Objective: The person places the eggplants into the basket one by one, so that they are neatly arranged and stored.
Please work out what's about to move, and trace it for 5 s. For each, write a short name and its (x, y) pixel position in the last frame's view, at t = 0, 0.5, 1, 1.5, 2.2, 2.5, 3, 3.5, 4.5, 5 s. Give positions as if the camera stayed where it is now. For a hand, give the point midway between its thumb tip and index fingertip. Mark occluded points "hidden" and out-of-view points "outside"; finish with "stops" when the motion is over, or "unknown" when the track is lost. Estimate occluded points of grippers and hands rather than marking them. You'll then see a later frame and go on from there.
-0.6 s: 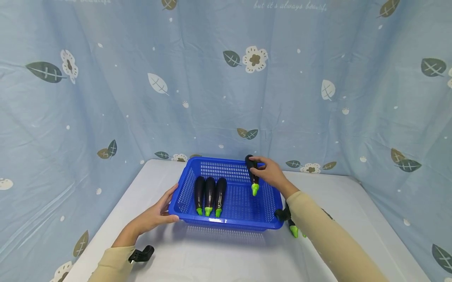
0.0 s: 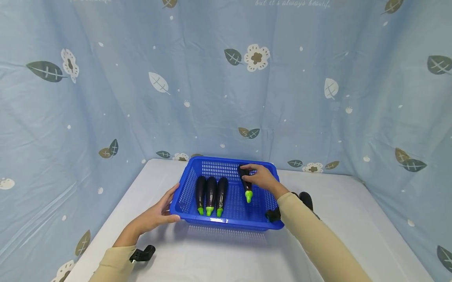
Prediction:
dark purple eggplant with green stem: (246, 183) (241, 191) (234, 198) stops
dark purple eggplant with green stem: (307, 204) (307, 204) (307, 204) (307, 204) (307, 204) (307, 204) (307, 204) (307, 204) (307, 204) (311, 216)
right hand: (241, 174) (234, 183) (230, 189) (233, 187) (244, 180) (249, 175) (260, 170) (274, 171) (303, 189) (305, 198)

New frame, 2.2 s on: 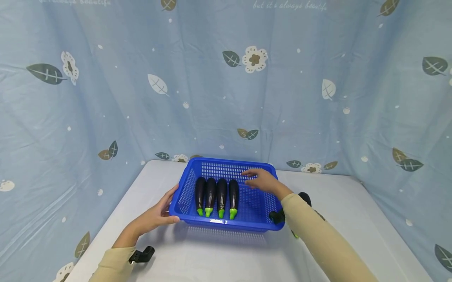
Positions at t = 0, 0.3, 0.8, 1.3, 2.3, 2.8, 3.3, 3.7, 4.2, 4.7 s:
dark purple eggplant with green stem: (306, 201) (306, 201) (306, 201) (306, 201) (306, 201) (308, 213) (308, 213) (309, 212) (307, 206) (302, 200)
right hand: (243, 180) (248, 176) (259, 171) (273, 172) (301, 189) (304, 198) (303, 199) (304, 197) (302, 190) (296, 182)

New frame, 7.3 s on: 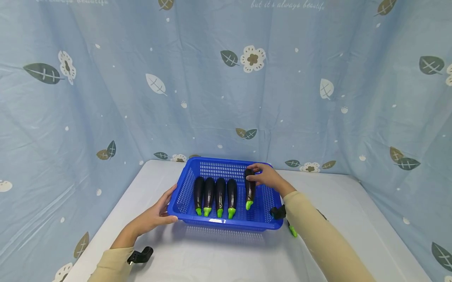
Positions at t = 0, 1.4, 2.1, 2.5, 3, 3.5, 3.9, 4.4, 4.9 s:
dark purple eggplant with green stem: (250, 188) (242, 199) stops
dark purple eggplant with green stem: (291, 224) (291, 224) (291, 224) (291, 224) (291, 224) (291, 224) (291, 224) (291, 224) (291, 214)
right hand: (246, 174) (243, 183) (249, 175) (254, 171) (264, 170) (277, 174) (288, 183) (292, 194) (289, 198)

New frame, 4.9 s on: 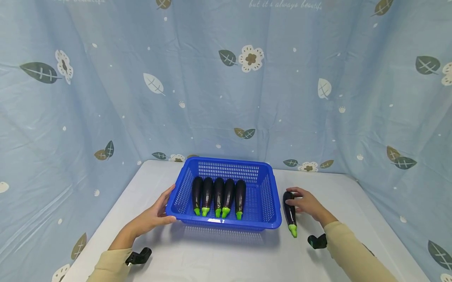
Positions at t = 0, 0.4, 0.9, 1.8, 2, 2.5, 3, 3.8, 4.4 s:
dark purple eggplant with green stem: (290, 213) (290, 213) (290, 211) (289, 198) (287, 196) (283, 189) (274, 183) (256, 185) (251, 193)
right hand: (287, 197) (287, 198) (288, 194) (286, 182) (285, 179) (282, 172) (272, 167) (254, 169) (247, 178)

